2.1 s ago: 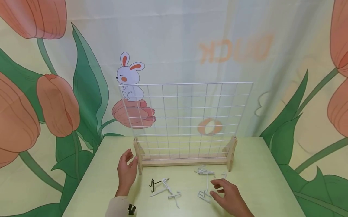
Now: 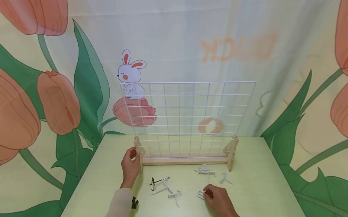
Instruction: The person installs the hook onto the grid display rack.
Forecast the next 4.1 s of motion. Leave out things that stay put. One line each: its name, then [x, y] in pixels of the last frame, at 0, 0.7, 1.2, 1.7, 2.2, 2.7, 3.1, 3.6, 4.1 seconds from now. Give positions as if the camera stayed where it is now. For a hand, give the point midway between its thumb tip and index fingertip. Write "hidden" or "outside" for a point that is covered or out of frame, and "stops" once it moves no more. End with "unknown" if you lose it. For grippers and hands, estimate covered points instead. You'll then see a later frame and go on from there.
short white metal hook: [202, 194] [204, 192] [206, 188] [206, 187] [207, 183] [210, 177] [214, 167] [215, 155] [219, 144]
right hand: [201, 187] [205, 183] [206, 182] [205, 180] [206, 177] [209, 172] [213, 163] [216, 152] [219, 143]

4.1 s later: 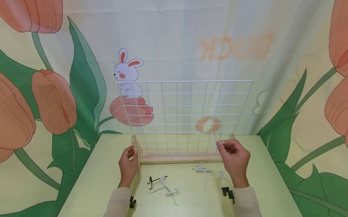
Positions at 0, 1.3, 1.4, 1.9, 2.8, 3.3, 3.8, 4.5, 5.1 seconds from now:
short white metal hook: [216, 142] [223, 118] [222, 119] [221, 120] stops
right hand: [216, 141] [220, 120] [219, 120] [218, 122] [218, 125] [221, 132] [222, 145] [221, 164] [222, 171]

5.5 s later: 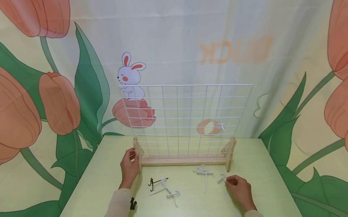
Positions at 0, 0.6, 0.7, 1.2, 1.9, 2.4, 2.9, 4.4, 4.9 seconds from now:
short white metal hook: [222, 179] [222, 179] [222, 179] [222, 179] [221, 181] [223, 177] [224, 164] [221, 131] [219, 114]
right hand: [222, 175] [221, 175] [221, 175] [220, 175] [220, 173] [222, 169] [223, 160] [222, 130] [218, 116]

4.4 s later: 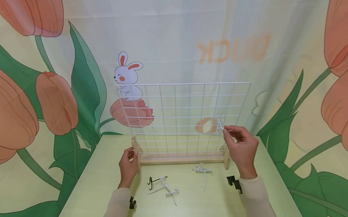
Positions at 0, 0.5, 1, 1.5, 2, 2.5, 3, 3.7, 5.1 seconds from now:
short white metal hook: [220, 129] [218, 112] [212, 110] [210, 111] [210, 115] stops
right hand: [221, 128] [217, 114] [211, 112] [210, 111] [207, 116] [207, 117] [207, 121] [210, 138] [205, 164]

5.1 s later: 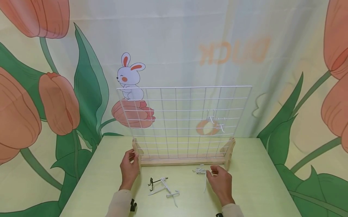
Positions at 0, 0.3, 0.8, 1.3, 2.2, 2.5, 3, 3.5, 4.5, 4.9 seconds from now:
long white metal hook: [206, 176] [206, 176] [206, 175] [206, 175] [207, 176] [207, 175] [208, 174] [209, 172] [208, 165] [207, 161]
right hand: [206, 164] [206, 167] [204, 170] [203, 172] [204, 174] [205, 174] [206, 173] [207, 171] [208, 161] [207, 157]

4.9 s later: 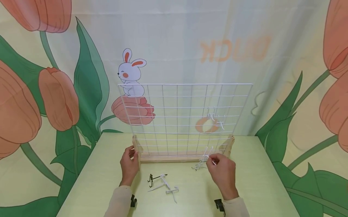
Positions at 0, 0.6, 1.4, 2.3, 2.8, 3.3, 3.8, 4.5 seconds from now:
long white metal hook: [208, 157] [207, 146] [203, 128] [201, 110] [201, 105] [199, 105] [198, 108] [197, 108]
right hand: [207, 154] [206, 144] [202, 128] [200, 110] [200, 105] [198, 106] [195, 109] [196, 115]

